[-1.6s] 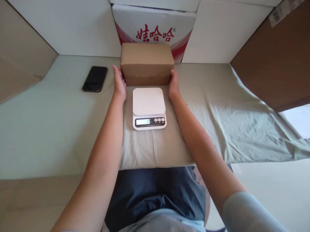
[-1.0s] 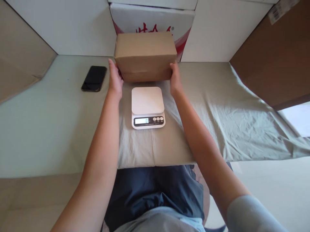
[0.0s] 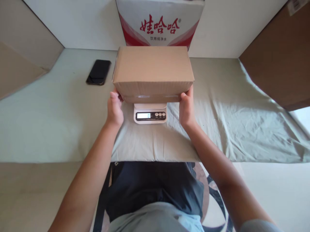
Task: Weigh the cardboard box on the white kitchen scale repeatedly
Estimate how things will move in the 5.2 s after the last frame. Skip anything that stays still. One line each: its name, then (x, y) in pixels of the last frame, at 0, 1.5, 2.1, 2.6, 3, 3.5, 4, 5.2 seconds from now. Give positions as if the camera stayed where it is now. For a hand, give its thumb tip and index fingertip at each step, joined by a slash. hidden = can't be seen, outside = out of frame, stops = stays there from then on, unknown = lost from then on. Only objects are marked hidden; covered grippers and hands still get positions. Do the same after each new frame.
brown cardboard box: (153, 73) (152, 74) (152, 75) (152, 75) (152, 75) (152, 75) (152, 75) (154, 50)
left hand: (109, 94)/(126, 81) (110, 93)/(127, 86) (81, 91)/(108, 73) (87, 85)/(110, 74) (86, 86)/(113, 75) (93, 84)/(117, 77) (102, 89)/(125, 79) (78, 55)/(127, 58)
right hand: (182, 92)/(180, 74) (182, 91)/(180, 73) (194, 88)/(192, 73) (195, 86)/(191, 74) (195, 86)/(189, 75) (193, 87)/(187, 75) (191, 87)/(184, 74) (204, 66)/(184, 54)

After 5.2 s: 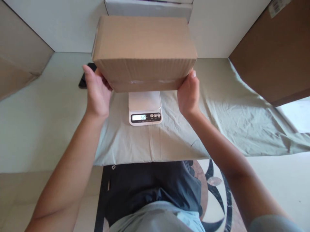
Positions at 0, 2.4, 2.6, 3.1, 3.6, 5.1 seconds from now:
brown cardboard box: (144, 53) (144, 59) (144, 59) (145, 52) (142, 71) (144, 77)
left hand: (67, 62)/(119, 62) (106, 58)/(123, 58) (105, 56)/(124, 59) (91, 54)/(121, 60) (83, 95)/(121, 87) (89, 101)/(122, 92)
right hand: (193, 68)/(174, 56) (163, 68)/(160, 61) (162, 65)/(161, 59) (168, 66)/(167, 55) (169, 98)/(169, 78) (172, 99)/(169, 83)

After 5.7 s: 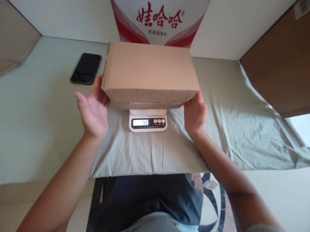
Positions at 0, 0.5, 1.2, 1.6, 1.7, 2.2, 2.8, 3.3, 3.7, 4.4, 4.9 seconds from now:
brown cardboard box: (150, 76) (150, 76) (150, 76) (150, 76) (150, 76) (150, 76) (150, 76) (150, 76) (150, 75) (155, 59) (150, 49)
left hand: (57, 100)/(104, 75) (62, 103)/(104, 75) (52, 101)/(107, 76) (54, 104)/(109, 78) (56, 102)/(111, 79) (65, 101)/(121, 90) (70, 103)/(118, 85) (75, 101)/(118, 87) (85, 98)/(119, 87) (83, 85)/(123, 73) (107, 48)/(127, 50)
right hand: (196, 99)/(187, 83) (192, 97)/(184, 84) (191, 98)/(182, 84) (192, 98)/(182, 84) (191, 98)/(182, 84) (190, 99)/(180, 88) (189, 100)/(179, 89) (188, 101)/(179, 89) (188, 102)/(179, 88) (199, 87)/(178, 80) (178, 57)/(173, 49)

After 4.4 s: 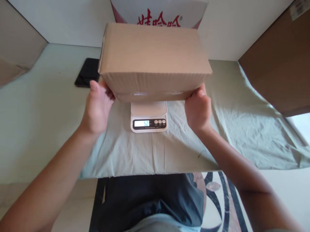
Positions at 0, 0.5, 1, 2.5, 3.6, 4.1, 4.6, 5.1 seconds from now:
brown cardboard box: (155, 63) (150, 53) (149, 57) (150, 57) (159, 52) (150, 78) stops
left hand: (88, 88)/(124, 76) (109, 53)/(128, 54) (109, 56)/(128, 59) (106, 57)/(127, 60) (68, 88)/(117, 76) (83, 107)/(120, 96) (83, 106)/(121, 93) (87, 105)/(121, 94)
right hand: (197, 88)/(177, 81) (177, 60)/(172, 52) (171, 68)/(169, 60) (173, 70)/(169, 60) (194, 91)/(189, 68) (179, 109)/(178, 88) stops

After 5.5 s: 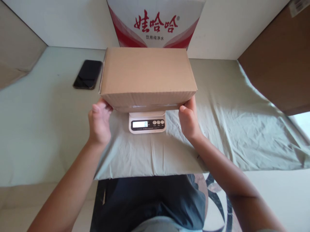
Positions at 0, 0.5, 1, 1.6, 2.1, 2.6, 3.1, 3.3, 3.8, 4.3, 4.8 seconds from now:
left hand: (84, 108)/(119, 95) (83, 106)/(120, 99) (85, 107)/(121, 98) (79, 109)/(116, 91) (67, 111)/(104, 83) (67, 117)/(100, 82) (66, 111)/(101, 82) (69, 110)/(104, 81) (76, 104)/(108, 83) (74, 109)/(116, 90) (78, 108)/(117, 90)
right hand: (178, 107)/(176, 84) (177, 106)/(174, 86) (176, 107)/(174, 86) (180, 106)/(180, 82) (185, 104)/(187, 80) (183, 104)/(186, 81) (181, 104)/(180, 83) (181, 104)/(180, 84) (181, 104)/(179, 86) stops

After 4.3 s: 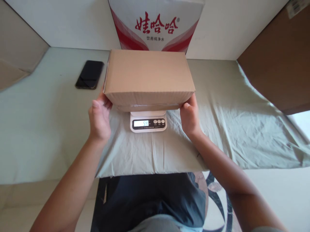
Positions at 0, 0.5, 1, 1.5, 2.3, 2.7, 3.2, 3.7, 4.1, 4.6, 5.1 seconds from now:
brown cardboard box: (149, 80) (148, 80) (148, 80) (149, 80) (150, 57) (147, 58) (148, 59) (148, 60) (148, 59) (147, 59) (147, 53)
left hand: (78, 108)/(118, 90) (82, 107)/(119, 90) (90, 104)/(123, 95) (94, 102)/(125, 97) (105, 50)/(128, 55) (105, 54)/(127, 60) (109, 57)/(126, 63) (106, 58)/(125, 60) (105, 57)/(128, 63) unknown
right hand: (181, 104)/(179, 86) (181, 103)/(178, 87) (181, 104)/(176, 87) (179, 105)/(175, 86) (171, 68)/(171, 54) (168, 73)/(169, 57) (167, 72)/(168, 60) (172, 67)/(173, 56) (170, 68)/(167, 58) (169, 68)/(164, 62) (173, 61)/(167, 55)

